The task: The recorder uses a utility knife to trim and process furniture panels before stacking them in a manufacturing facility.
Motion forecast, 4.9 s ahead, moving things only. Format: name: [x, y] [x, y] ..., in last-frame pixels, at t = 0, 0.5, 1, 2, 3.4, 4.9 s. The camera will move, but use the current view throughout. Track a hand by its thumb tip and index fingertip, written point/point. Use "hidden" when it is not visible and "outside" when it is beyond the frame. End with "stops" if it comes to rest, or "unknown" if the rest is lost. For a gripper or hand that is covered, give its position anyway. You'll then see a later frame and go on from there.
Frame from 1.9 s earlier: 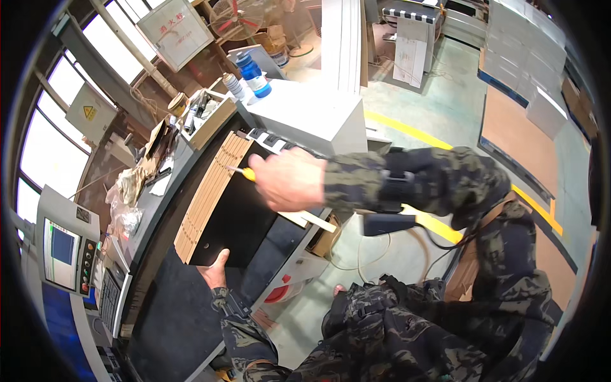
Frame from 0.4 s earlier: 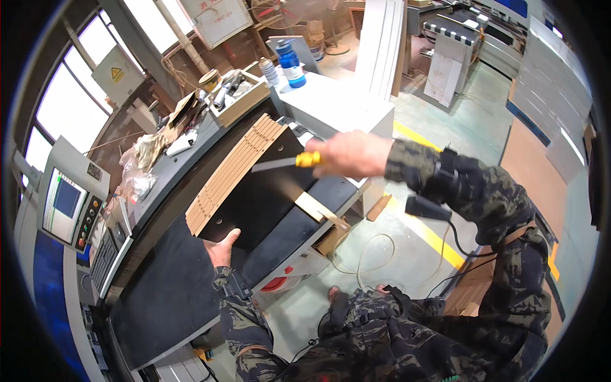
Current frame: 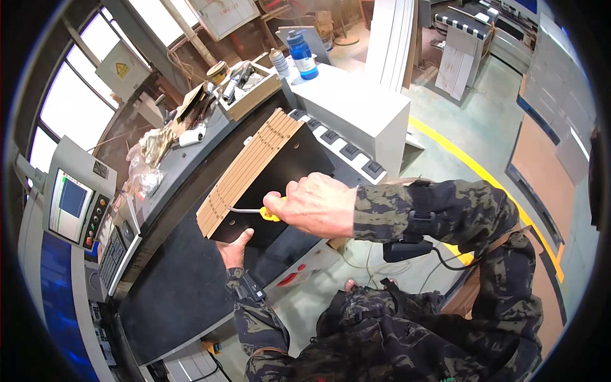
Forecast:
stack of black drilled panels: [260, 177] [250, 183] [255, 198] [251, 202] [260, 185] [260, 190]
yellow air blow gun with metal nozzle: [267, 213] [258, 206] [240, 167] [228, 164] [310, 111] [275, 144]
right hand: [297, 211]/[286, 200] [280, 194]/[273, 186] [258, 161]/[254, 154] [243, 155]/[240, 151] [326, 108]/[323, 99] [297, 147]/[285, 139]

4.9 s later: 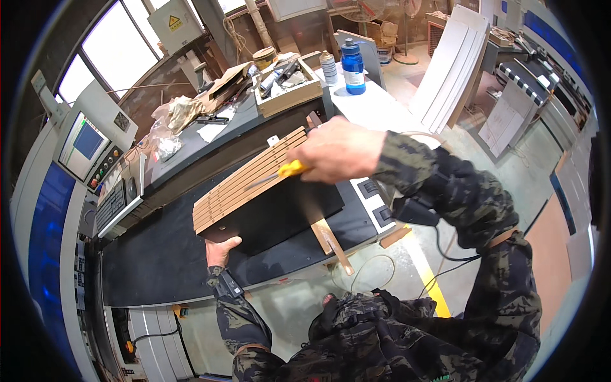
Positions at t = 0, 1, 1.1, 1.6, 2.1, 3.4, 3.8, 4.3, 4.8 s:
stack of black drilled panels: [267, 196] [269, 197] [267, 199] [267, 198] [260, 197] [258, 205] [270, 189] [481, 169] [536, 235]
yellow air blow gun with metal nozzle: [289, 169] [342, 259] stops
left hand: [239, 238]/[224, 223] [237, 238]/[225, 225] [237, 242]/[223, 226] [234, 239]/[223, 227] [229, 242]/[222, 234] [212, 244]/[220, 243] [223, 211]/[214, 209] [443, 179]/[413, 153] [528, 174]/[507, 149]
right hand: [311, 180]/[301, 167] [341, 263]/[333, 248] [340, 209]/[343, 163] [313, 188]/[317, 155] [317, 185]/[315, 157] [306, 201]/[308, 161] [312, 185]/[320, 147] [539, 198]/[527, 161] [564, 250]/[551, 243]

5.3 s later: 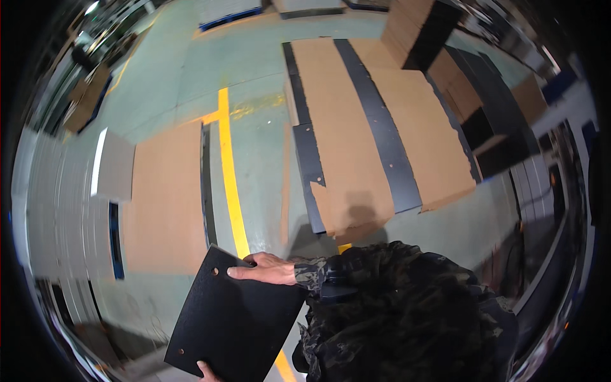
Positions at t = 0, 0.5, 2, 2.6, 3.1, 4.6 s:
stack of black drilled panels: [237, 320] [183, 184] [336, 44] [378, 53] stops
left hand: [199, 360]/[205, 362] [135, 204]/[139, 226] [334, 26]/[327, 33] [378, 41]/[370, 45] [381, 42]/[371, 46] [388, 41]/[385, 48]
right hand: [234, 273]/[246, 267] [205, 136]/[218, 150] [359, 57]/[347, 73] [399, 66]/[398, 82] [406, 72]/[403, 86] [380, 75]/[378, 81]

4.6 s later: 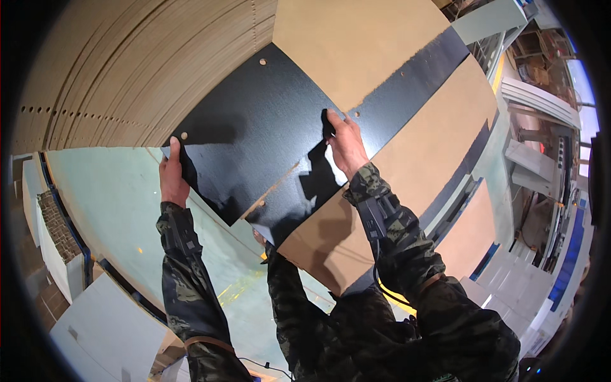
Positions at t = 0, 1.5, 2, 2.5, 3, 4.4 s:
left hand: [174, 139]/[184, 141] [327, 300]/[312, 290] [369, 284]/[359, 277] [464, 215]/[451, 210] [498, 140]/[488, 137] outside
right hand: [330, 110]/[328, 112] [450, 231]/[450, 227] [456, 262]/[450, 263] [517, 204]/[514, 208] [517, 197]/[513, 198] outside

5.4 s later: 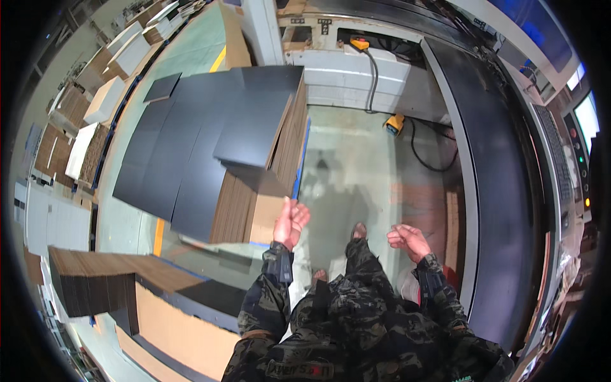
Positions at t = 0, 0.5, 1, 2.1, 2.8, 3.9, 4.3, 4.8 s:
plain black panel: [253, 129] [249, 137] [247, 138] [473, 57] [484, 62] [481, 64] [487, 74] hidden
black panel with two holes: hidden hidden hidden [482, 108] [476, 117] [477, 118] [484, 123] [486, 154]
left hand: [284, 199]/[296, 204] [253, 138]/[267, 141] [266, 168]/[258, 164] [459, 61]/[460, 63] [475, 82]/[467, 70] [476, 84]/[467, 69] [476, 95]/[474, 89] [476, 103]/[481, 112]
right hand: [398, 225]/[392, 228] [414, 158]/[410, 164] [392, 98]/[388, 103] [470, 118]/[482, 124] [463, 134]/[477, 140] [464, 130]/[476, 138] [476, 141]/[489, 152] [491, 176]/[501, 189]

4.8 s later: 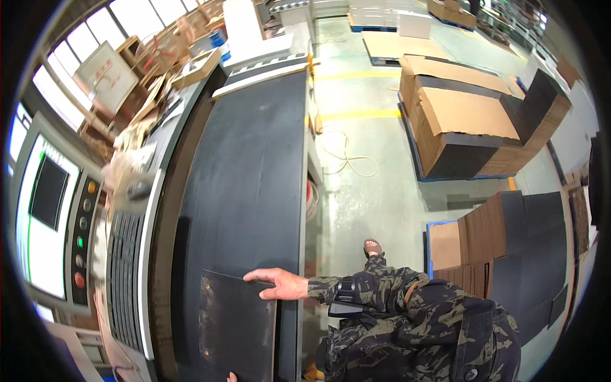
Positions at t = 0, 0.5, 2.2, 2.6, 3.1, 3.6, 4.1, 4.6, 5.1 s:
yellow air blow gun with metal nozzle: [310, 65] [310, 65] [274, 69] [266, 71] [262, 98] [254, 100] [251, 103] [294, 89] [301, 65]
black panel with two holes: [239, 327] [253, 133] [268, 94] [266, 96] [264, 97] [263, 89] stops
left hand: outside/[234, 373] [243, 170]/[238, 163] [296, 92]/[287, 90] unknown
right hand: [262, 296]/[245, 279] [327, 102]/[324, 105] [283, 69]/[282, 67] [275, 72]/[273, 70] [272, 95]/[269, 95] [266, 97]/[263, 99] [261, 101]/[260, 104] [298, 79]/[289, 80] [309, 65]/[303, 68]

